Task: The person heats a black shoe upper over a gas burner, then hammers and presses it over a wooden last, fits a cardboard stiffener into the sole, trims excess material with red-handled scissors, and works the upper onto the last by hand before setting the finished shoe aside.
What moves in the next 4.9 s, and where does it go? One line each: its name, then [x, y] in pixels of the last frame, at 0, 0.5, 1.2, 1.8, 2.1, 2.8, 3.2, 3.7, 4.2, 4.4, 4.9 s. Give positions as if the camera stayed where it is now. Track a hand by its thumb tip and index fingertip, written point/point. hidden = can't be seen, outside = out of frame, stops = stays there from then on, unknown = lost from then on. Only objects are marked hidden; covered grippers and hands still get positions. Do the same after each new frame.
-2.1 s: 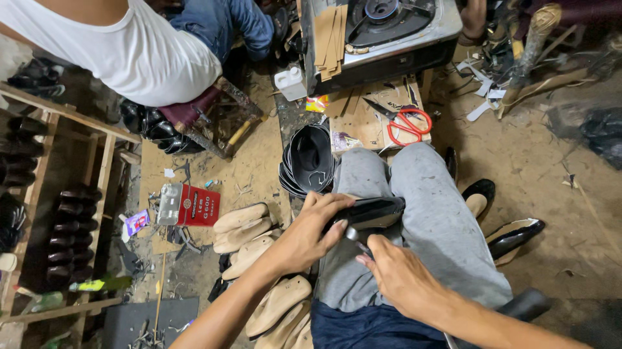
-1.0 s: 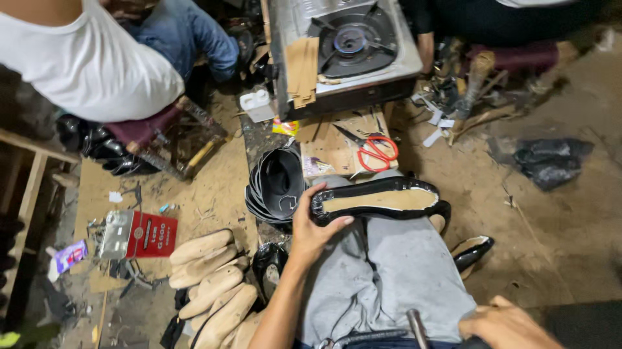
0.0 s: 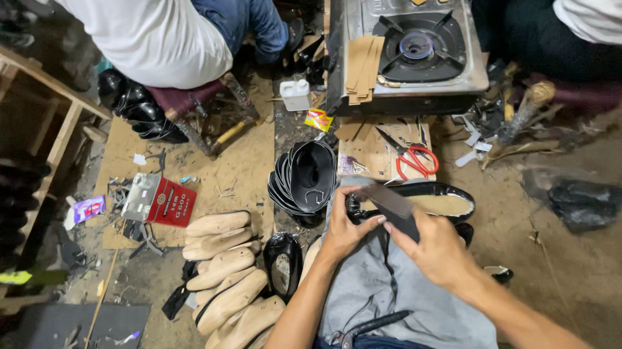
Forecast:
black shoe on wooden last: [418, 203] [400, 202] [413, 199] [413, 200] [395, 206] [403, 207] [402, 221] [392, 239] [359, 209] [364, 185] [363, 198]
black-handled lasting pliers: [369, 327] [369, 327] [369, 327] [369, 327] [369, 327] [369, 327] [369, 327] [369, 327] [364, 331] [353, 341] [392, 271]
cobbler's hammer with black grip: [398, 213] [428, 213] [387, 231] [451, 248] [426, 209] [407, 240] [525, 345] stops
left hand: [383, 220]/[358, 190] [380, 219]/[353, 191] [378, 215]/[355, 185] [381, 218]/[355, 189] [381, 223]/[355, 192] [372, 228]/[356, 198] [393, 246]/[390, 194] [362, 253]/[358, 223] [329, 192]/[342, 178] [369, 183]/[345, 161] [367, 190]/[360, 170]
right hand: [396, 234]/[407, 224] [404, 215]/[408, 211] [384, 240]/[392, 222] [417, 246]/[422, 235] [403, 223]/[411, 200] [421, 256]/[418, 242] [461, 291]/[462, 275] [403, 284]/[429, 241] [386, 332]/[388, 299] [366, 347]/[368, 324] [389, 268]/[373, 271]

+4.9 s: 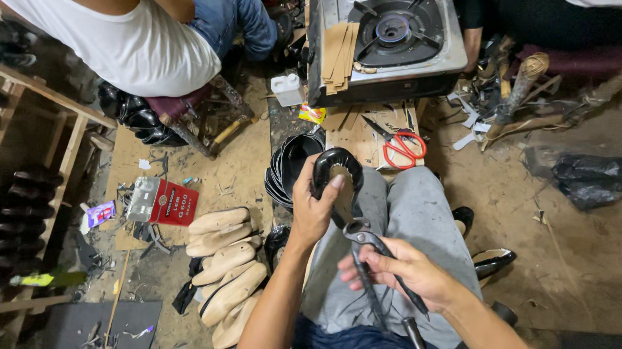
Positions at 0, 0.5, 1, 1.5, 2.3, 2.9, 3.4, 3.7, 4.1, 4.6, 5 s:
black shoe on wooden last: [340, 186] [319, 175] [314, 184] [316, 187] [376, 222] [405, 203] [396, 212] [398, 215] [399, 207] [399, 207] [418, 200]
black-handled lasting pliers: [374, 257] [343, 232] [374, 135] [377, 141] stops
cardboard stiffener strip: hidden hidden hidden hidden hidden hidden [330, 63] [335, 54] [397, 96] [398, 64] [403, 6]
left hand: [342, 178]/[337, 159] [309, 153]/[305, 151] [319, 172]/[306, 158] [313, 180]/[310, 160] [338, 171]/[391, 172] [385, 196]/[377, 185] [327, 78]/[320, 69] [331, 80]/[320, 70] [357, 103]/[358, 97] [355, 165]/[338, 143] [401, 245]/[418, 193]
right hand: [371, 254]/[357, 258] [340, 241]/[346, 242] [373, 154]/[380, 140] [367, 180]/[364, 173] [372, 282]/[400, 238] [416, 234]/[427, 211] [420, 239]/[425, 223] [422, 242]/[426, 227] [465, 169]/[481, 146] [445, 83]/[445, 82] [419, 23]/[418, 26]

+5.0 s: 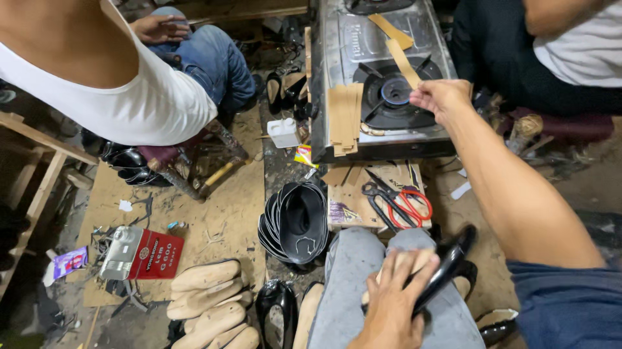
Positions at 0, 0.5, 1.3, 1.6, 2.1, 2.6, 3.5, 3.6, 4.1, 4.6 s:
black shoe on wooden last: [432, 271] [422, 274] [414, 281] [417, 279] [402, 265] [391, 254] [400, 250] [403, 250] [410, 249] [408, 248]
cobbler's hammer with black grip: hidden hidden hidden hidden hidden outside outside outside [478, 335] [446, 295]
cardboard stiffener strip: [403, 65] [404, 76] [366, 210] [408, 81] [413, 83] [391, 231] [400, 244] [403, 245] [406, 246] [401, 243]
left hand: [415, 319]/[431, 261] [407, 302]/[405, 264] [356, 232]/[358, 222] [384, 315]/[366, 267] [358, 269]/[346, 253] [327, 238]/[349, 232] [355, 242]/[350, 227] [359, 242]/[353, 229] [367, 241]/[362, 229] [364, 241]/[359, 228]
right hand: [419, 82]/[418, 84] [418, 90]/[419, 92] [362, 201]/[359, 190] [445, 84]/[442, 74] [436, 89]/[437, 77] [437, 231]/[432, 225] outside outside [433, 315]/[443, 304] [426, 304]/[433, 305]

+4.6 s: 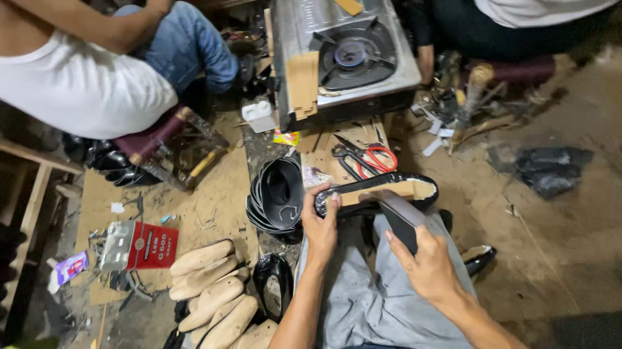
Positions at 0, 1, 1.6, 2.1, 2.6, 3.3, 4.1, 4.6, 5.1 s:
black shoe on wooden last: [374, 195] [373, 197] [376, 198] [376, 196] [380, 196] [370, 195] [365, 196] [374, 186] [393, 205]
cobbler's hammer with black grip: [401, 221] [454, 209] [460, 210] [420, 236] [413, 252] [423, 218] [445, 223] [462, 336] [505, 333]
cardboard stiffener strip: [369, 193] [373, 195] [370, 197] [366, 197] [373, 194] [363, 195] [359, 193] [372, 180] hidden
left hand: [336, 196]/[330, 185] [330, 198]/[327, 188] [357, 220]/[330, 186] [358, 220]/[332, 189] [359, 218]/[332, 188] [350, 217]/[325, 187] [344, 215]/[319, 186] [364, 210]/[349, 164] [366, 230]/[388, 222]
right hand: [392, 239]/[400, 240] [431, 224]/[433, 232] [439, 225]/[444, 229] [392, 239]/[395, 228] [377, 244]/[383, 241] [406, 237]/[412, 242] [426, 230]/[430, 232] [462, 322]/[459, 314] [395, 298]/[432, 244]

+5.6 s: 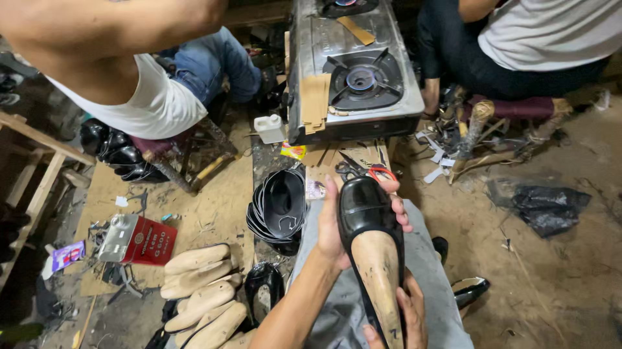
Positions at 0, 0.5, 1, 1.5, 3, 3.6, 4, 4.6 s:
black shoe on wooden last: [373, 252] [384, 259] [387, 257] [390, 255] [364, 229] [363, 230] [365, 229] [361, 223]
left hand: [322, 174]/[396, 185] [326, 177]/[378, 181] [388, 226]/[387, 218] [352, 211]/[372, 191] [330, 211]/[377, 207] [332, 215]/[371, 210] [330, 214]/[372, 211] [325, 217]/[334, 196]
right hand: [370, 319]/[404, 285] [397, 318]/[387, 265] [420, 288]/[364, 293] [413, 290]/[389, 273] [404, 287]/[400, 259] [397, 278]/[394, 244] [397, 277]/[395, 244] [378, 278]/[425, 223]

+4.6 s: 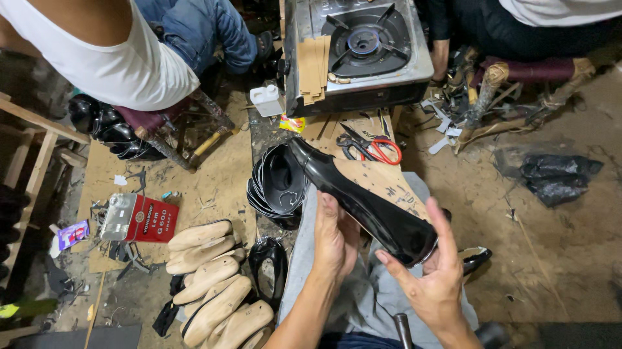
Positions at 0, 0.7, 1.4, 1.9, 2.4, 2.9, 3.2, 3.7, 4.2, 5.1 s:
black shoe on wooden last: [364, 199] [385, 219] [499, 278] [452, 262] [456, 252] hidden hidden hidden hidden hidden
left hand: [326, 194]/[336, 171] [360, 201]/[367, 189] [319, 220]/[315, 194] [319, 217]/[315, 192] [323, 220]/[318, 195] [339, 215]/[329, 192] [311, 229]/[312, 219] [234, 299]/[226, 294] [273, 306]/[267, 299] [311, 265]/[291, 252]
right hand: [382, 255]/[431, 198] [420, 254]/[377, 240] [508, 285]/[494, 288] [448, 267]/[449, 269] [472, 247]/[464, 238] [371, 242]/[363, 220] [351, 244]/[347, 223] [351, 239]/[349, 219] [364, 238]/[365, 220] [385, 246]/[388, 232]

